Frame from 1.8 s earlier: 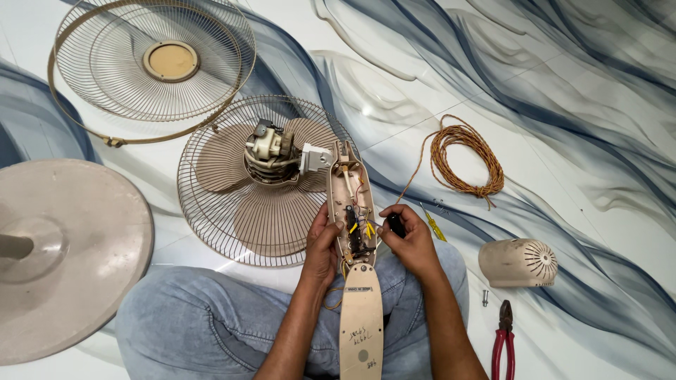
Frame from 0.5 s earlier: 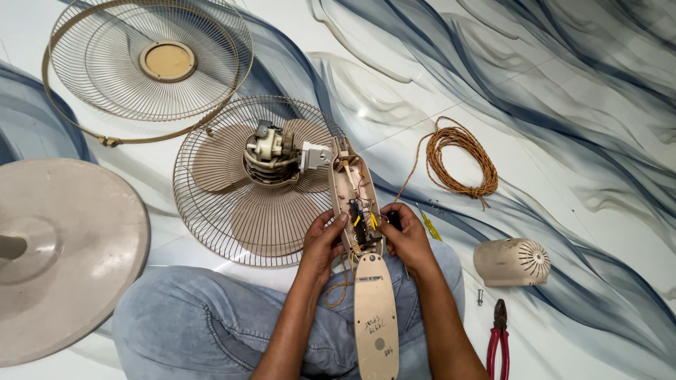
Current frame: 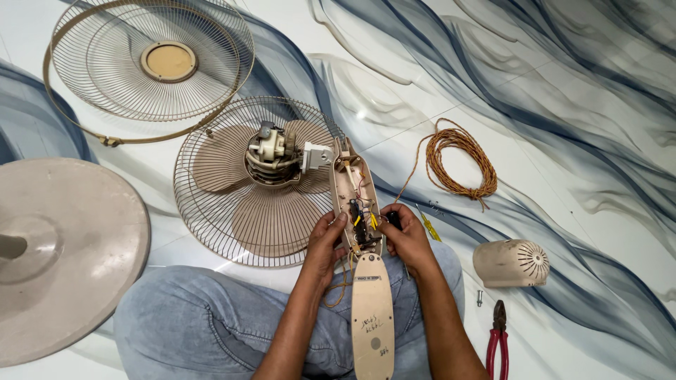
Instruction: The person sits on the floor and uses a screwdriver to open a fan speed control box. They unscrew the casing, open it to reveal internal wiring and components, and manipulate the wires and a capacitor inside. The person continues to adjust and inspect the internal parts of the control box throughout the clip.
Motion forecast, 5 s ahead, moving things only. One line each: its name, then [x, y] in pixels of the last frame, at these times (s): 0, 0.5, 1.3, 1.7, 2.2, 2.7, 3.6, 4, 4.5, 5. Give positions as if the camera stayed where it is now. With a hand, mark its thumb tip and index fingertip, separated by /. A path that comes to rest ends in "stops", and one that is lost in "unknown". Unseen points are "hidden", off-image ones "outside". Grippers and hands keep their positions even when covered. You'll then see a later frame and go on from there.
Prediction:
beige oval cover plate: [372, 319] [362, 320] [366, 319] [366, 318] [355, 321] [354, 322] [321, 309] [351, 314] [359, 303] [421, 301]
black-handled screwdriver: [393, 220] [389, 221] [390, 220] [391, 220] [399, 217] [408, 221] [368, 334] [391, 318] [384, 335] [443, 339]
left hand: [342, 216]/[346, 214] [350, 231]/[355, 214] [343, 216]/[340, 204] [342, 216]/[328, 212] [339, 215]/[348, 204] [335, 217]/[345, 203] [340, 219]/[349, 204] [345, 221]/[351, 201] [355, 225]/[355, 201] [360, 226]/[352, 200]
right hand: [379, 222]/[382, 216] [374, 225]/[377, 218] [376, 223]/[379, 216] [375, 222]/[378, 215] [382, 213]/[385, 208] [420, 211]/[410, 196] [351, 314]/[350, 308] [381, 307]/[372, 295] [377, 325]/[367, 324] [441, 312]/[406, 296]

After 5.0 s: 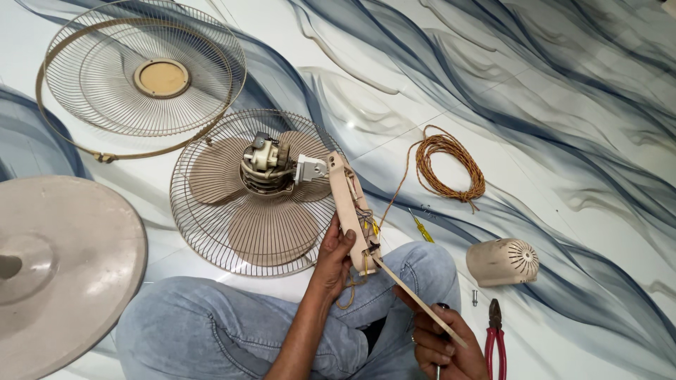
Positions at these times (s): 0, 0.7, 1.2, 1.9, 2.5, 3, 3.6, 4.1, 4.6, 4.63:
beige oval cover plate: [417, 300] [407, 309] [401, 294] [389, 290] stops
black-handled screwdriver: [440, 336] [450, 309] [494, 295] [378, 246] [373, 243] [367, 244] [368, 243] [366, 243] [370, 247] [374, 249]
left hand: [355, 231]/[346, 206] [333, 226]/[348, 222] [327, 221]/[349, 220] [319, 220]/[348, 219] [319, 220]/[349, 218] [322, 220]/[347, 218] [324, 220]/[347, 223] [325, 220]/[348, 224] [323, 221]/[348, 219] [323, 221]/[348, 218]
right hand: [437, 309]/[403, 296] [431, 313]/[424, 294] [494, 276]/[484, 259] [385, 248]/[397, 228] [379, 245]/[390, 227] [374, 241]/[380, 231] [377, 237]/[382, 231] [372, 232]/[379, 233] [386, 237]/[389, 235] [389, 239]/[392, 238]

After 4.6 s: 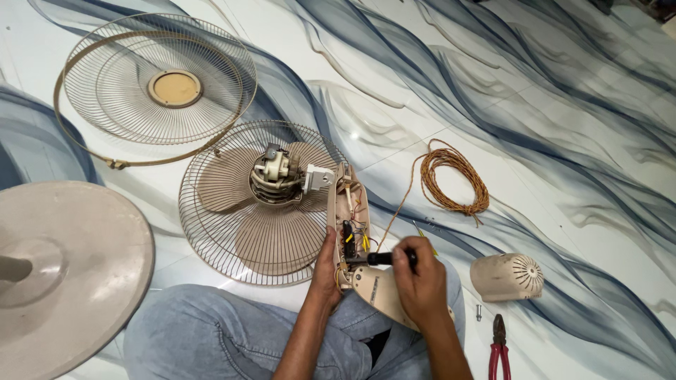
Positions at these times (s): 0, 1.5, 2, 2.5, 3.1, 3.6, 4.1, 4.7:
black-handled screwdriver: [381, 259] [382, 268] stops
right hand: [397, 249]/[400, 249] [398, 254]/[396, 259] [393, 264]/[401, 255] [393, 269]/[405, 258] [382, 270]/[392, 259] [383, 280]/[392, 262] [378, 276]/[392, 257] [384, 263]/[397, 251]

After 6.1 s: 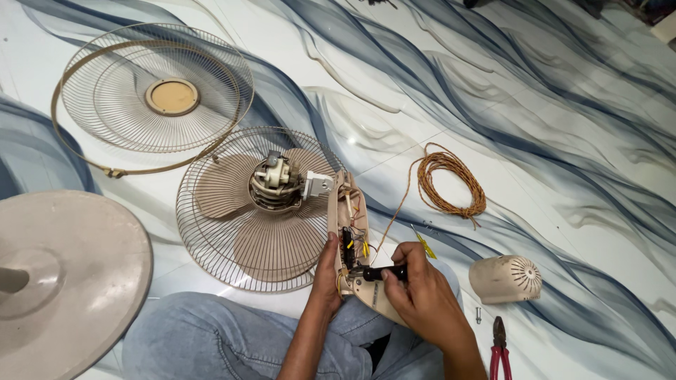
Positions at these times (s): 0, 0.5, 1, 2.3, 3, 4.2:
beige fan control box housing: [349, 231] [348, 232] [346, 230] [349, 231] [348, 227] [352, 212]
beige oval cover plate: [382, 301] [387, 301] [380, 298] [380, 300] [393, 300] [401, 293]
black-handled screwdriver: [378, 273] [377, 271] [379, 266] [386, 265] [384, 259] [380, 247]
left hand: [332, 233]/[356, 233] [332, 234]/[355, 233] [329, 235]/[353, 232] [330, 235]/[355, 231] [332, 233]/[351, 231] [334, 218]/[352, 213]
right hand: [384, 274]/[399, 258] [387, 265]/[398, 259] [378, 270]/[393, 253] [388, 267]/[397, 250] [389, 256]/[400, 250] [362, 252]/[370, 245]

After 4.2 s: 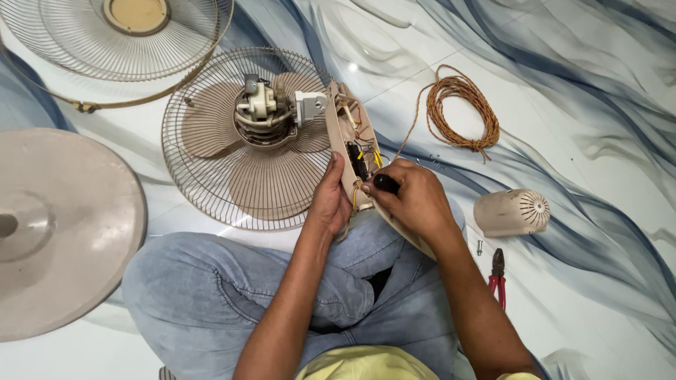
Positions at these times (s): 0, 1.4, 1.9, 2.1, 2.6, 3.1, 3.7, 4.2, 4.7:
beige oval cover plate: [406, 232] [413, 235] [414, 235] [414, 233] [414, 230] [420, 226] [420, 226] [413, 232] [411, 233]
black-handled screwdriver: [386, 184] [388, 184] [385, 184] [390, 183] [396, 181] [471, 159] [458, 177] [391, 187] [376, 187]
left hand: [335, 153]/[356, 148] [349, 156]/[350, 151] [350, 155]/[350, 151] [350, 154]/[350, 151] [351, 158]/[351, 153] [348, 159]/[350, 154] [350, 160]/[349, 152] [341, 162]/[345, 152] [345, 163]/[345, 155]
right hand: [366, 189]/[375, 182] [378, 194]/[370, 181] [380, 197]/[372, 182] [383, 193]/[373, 181] [384, 188]/[378, 176] [453, 160]/[453, 159] [449, 175]/[453, 174] [381, 194]/[378, 182] [366, 197]/[373, 191]

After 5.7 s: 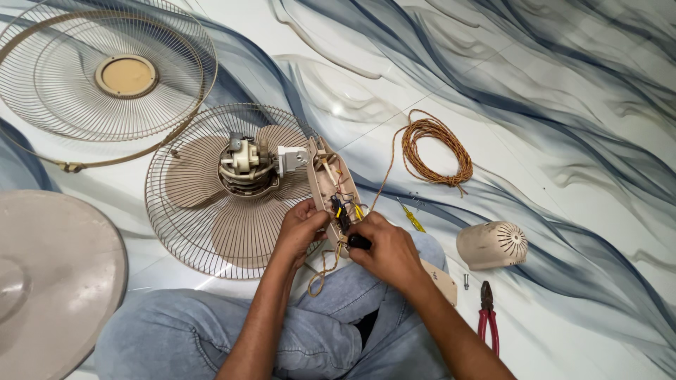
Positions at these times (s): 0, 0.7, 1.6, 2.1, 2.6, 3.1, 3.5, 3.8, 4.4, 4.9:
beige oval cover plate: [431, 281] [402, 281] [399, 276] [398, 274] [393, 273] [390, 264] [395, 262] [384, 268] [383, 282] [376, 293]
black-handled screwdriver: [359, 242] [358, 241] [365, 233] [354, 226] [408, 239] [413, 269] [412, 316] [458, 318] [477, 167] [404, 165]
left hand: [327, 214]/[332, 206] [327, 211]/[332, 207] [323, 213]/[329, 206] [325, 215]/[330, 206] [322, 220]/[328, 202] [324, 213]/[329, 196] [317, 204]/[323, 190] [306, 197]/[317, 190] [315, 203]/[322, 197] [311, 206]/[319, 202]
right hand: [352, 253]/[350, 233] [356, 254]/[352, 237] [357, 247]/[350, 234] [351, 242]/[343, 225] [391, 234]/[387, 227] [407, 245]/[391, 229] [395, 326]/[389, 311] [439, 320]/[435, 305] [457, 162]/[457, 162] [389, 167]/[388, 163]

